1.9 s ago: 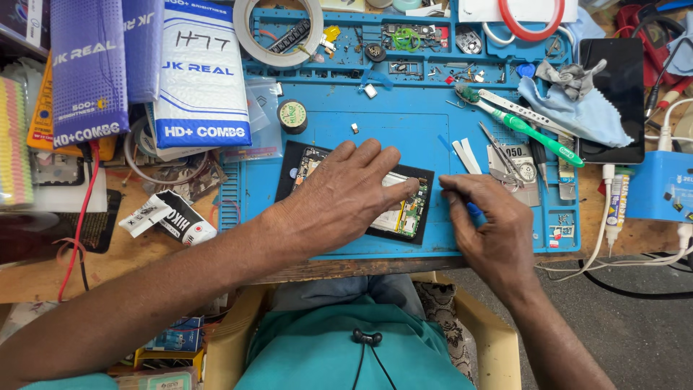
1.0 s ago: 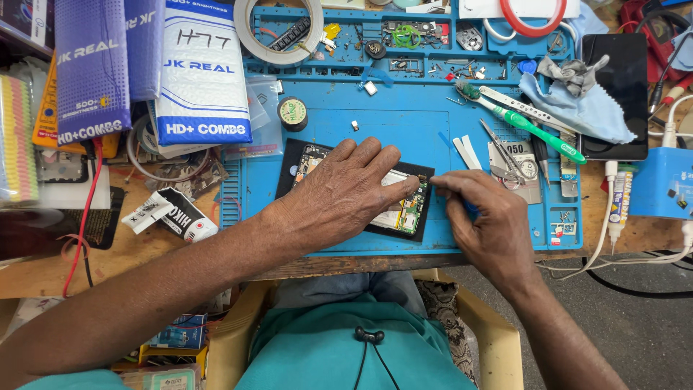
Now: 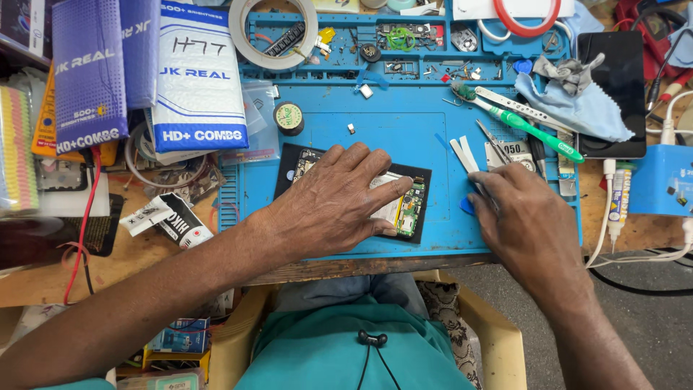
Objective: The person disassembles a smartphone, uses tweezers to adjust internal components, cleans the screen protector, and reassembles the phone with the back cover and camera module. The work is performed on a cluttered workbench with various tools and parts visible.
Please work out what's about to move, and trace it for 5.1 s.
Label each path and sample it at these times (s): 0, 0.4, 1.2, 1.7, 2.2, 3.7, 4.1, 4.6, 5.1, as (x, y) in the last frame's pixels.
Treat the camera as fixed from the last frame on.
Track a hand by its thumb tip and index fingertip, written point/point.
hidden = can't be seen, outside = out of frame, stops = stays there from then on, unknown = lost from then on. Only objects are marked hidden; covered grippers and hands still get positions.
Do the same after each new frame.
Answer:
long metal tweezers: (473, 177) (527, 187) (527, 216) (508, 206) (507, 209) (512, 205) (515, 204) (523, 202) (521, 211)
left hand: (385, 231)/(405, 183) (386, 218)/(401, 182) (388, 212)/(408, 179) (375, 205)/(405, 181) (374, 204)/(410, 180) (370, 197)/(412, 183) (369, 197)/(412, 183) (380, 196)/(416, 182) (396, 201)/(410, 180)
right hand: (474, 198)/(478, 177) (531, 181)/(533, 142) (471, 200)/(472, 191) (455, 194)/(456, 187) (455, 198)/(455, 189) (457, 195)/(457, 186) (459, 194)/(461, 187) (468, 191)/(469, 186) (467, 198)/(470, 188)

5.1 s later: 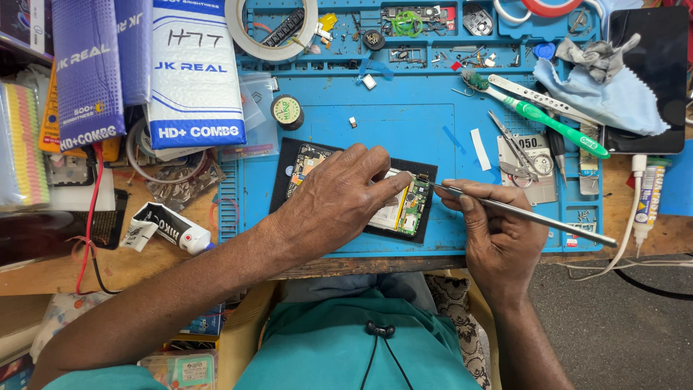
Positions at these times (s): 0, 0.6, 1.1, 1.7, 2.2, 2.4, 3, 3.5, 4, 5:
long metal tweezers: (521, 212) (508, 227) (512, 233) (510, 229) (514, 225) (521, 224) (521, 223) (511, 231) (485, 254) (497, 252)
left hand: (391, 200)/(406, 179) (388, 194)/(411, 180) (376, 199)/(410, 182) (375, 199)/(412, 181) (376, 200)/(412, 180) (380, 197)/(413, 183) (381, 195)/(409, 180) (381, 191)/(411, 178) (383, 198)/(414, 182) (383, 202)/(414, 183)
right hand: (466, 198)/(469, 187) (456, 207)/(457, 196) (458, 207)/(463, 199) (455, 208)/(458, 198) (461, 206)/(463, 196) (466, 204)/(468, 195) (463, 206)/(468, 194) (458, 206)/(460, 199) (441, 217)/(448, 212) (446, 216)/(453, 211)

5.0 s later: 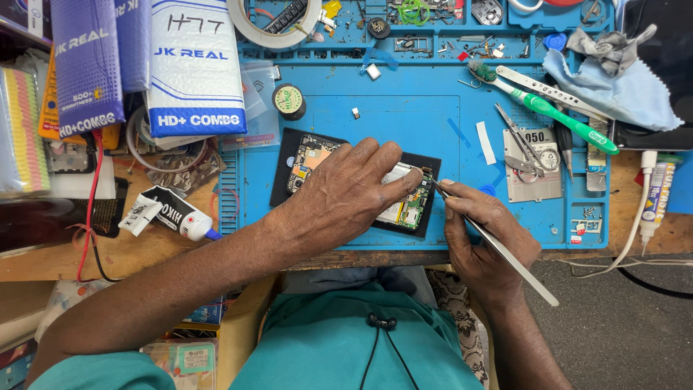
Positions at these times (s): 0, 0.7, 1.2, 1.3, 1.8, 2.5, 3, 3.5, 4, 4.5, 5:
long metal tweezers: (495, 243) (496, 241) (499, 239) (498, 237) (494, 236) (504, 230) (508, 229) stops
right hand: (446, 207)/(453, 201) (447, 205)/(451, 198) (448, 205)/(453, 198) (446, 205)/(451, 198) (445, 204)/(448, 198) (452, 199)/(457, 193) (455, 200)/(460, 195) stops

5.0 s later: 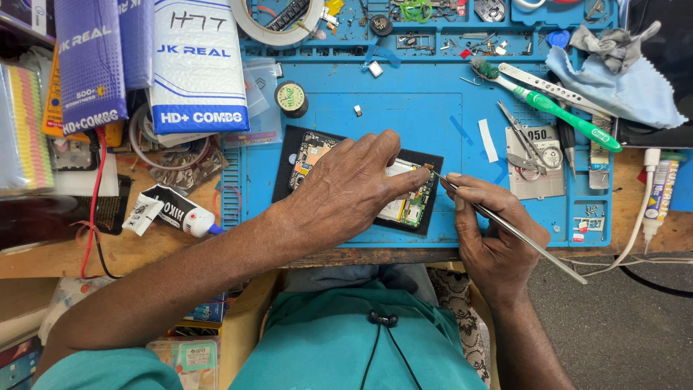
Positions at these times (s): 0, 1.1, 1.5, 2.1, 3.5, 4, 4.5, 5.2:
long metal tweezers: (509, 227) (522, 205) (520, 207) (516, 211) (519, 214) (513, 216) stops
left hand: (391, 184)/(424, 171) (405, 197)/(414, 171) (399, 188)/(419, 169) (397, 186)/(418, 171) (389, 184)/(425, 174) (395, 188)/(420, 173) (394, 191)/(419, 173) (402, 198)/(414, 175)

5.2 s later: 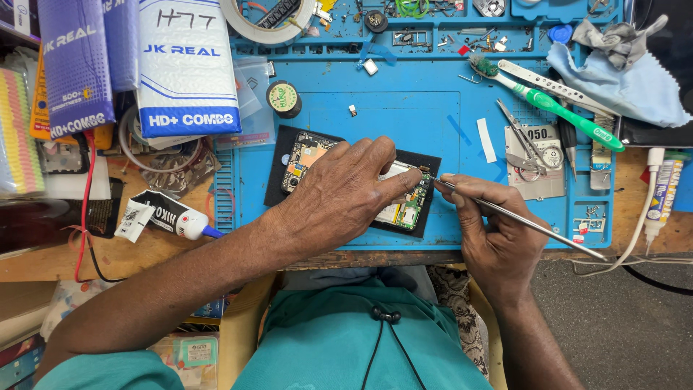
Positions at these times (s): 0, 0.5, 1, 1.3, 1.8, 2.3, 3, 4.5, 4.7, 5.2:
left hand: (402, 198)/(414, 174) (396, 195)/(415, 174) (398, 208)/(409, 180) (397, 208)/(410, 179) (395, 209)/(406, 177) (394, 191)/(409, 171) (384, 190)/(412, 170) (392, 195)/(407, 171) (393, 202)/(404, 173) (395, 206)/(402, 175)

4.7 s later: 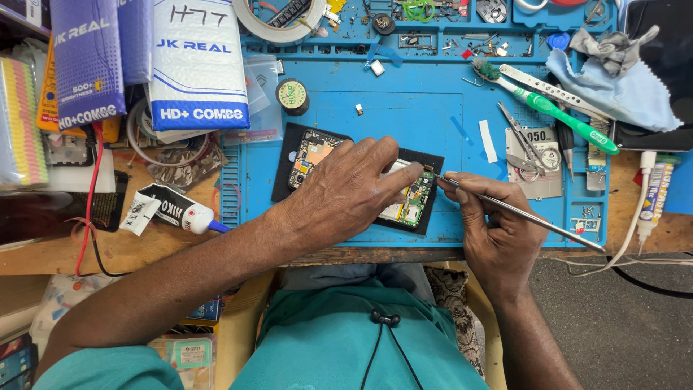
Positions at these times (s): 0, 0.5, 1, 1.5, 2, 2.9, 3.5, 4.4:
long metal tweezers: (518, 212) (514, 210) (515, 206) (558, 147) (488, 132) stops
left hand: (403, 200)/(414, 172) (404, 205)/(412, 174) (404, 203)/(409, 175) (383, 227)/(394, 155) (374, 232)/(396, 165) (419, 171)/(414, 158) (391, 223)/(409, 179) (390, 227)/(407, 180)
right hand: (463, 192)/(467, 184) (458, 193)/(461, 183) (458, 190)/(458, 179) (511, 183)/(544, 139) (433, 196)/(441, 176) (433, 182)/(429, 165) (456, 194)/(430, 169) (454, 194)/(423, 177)

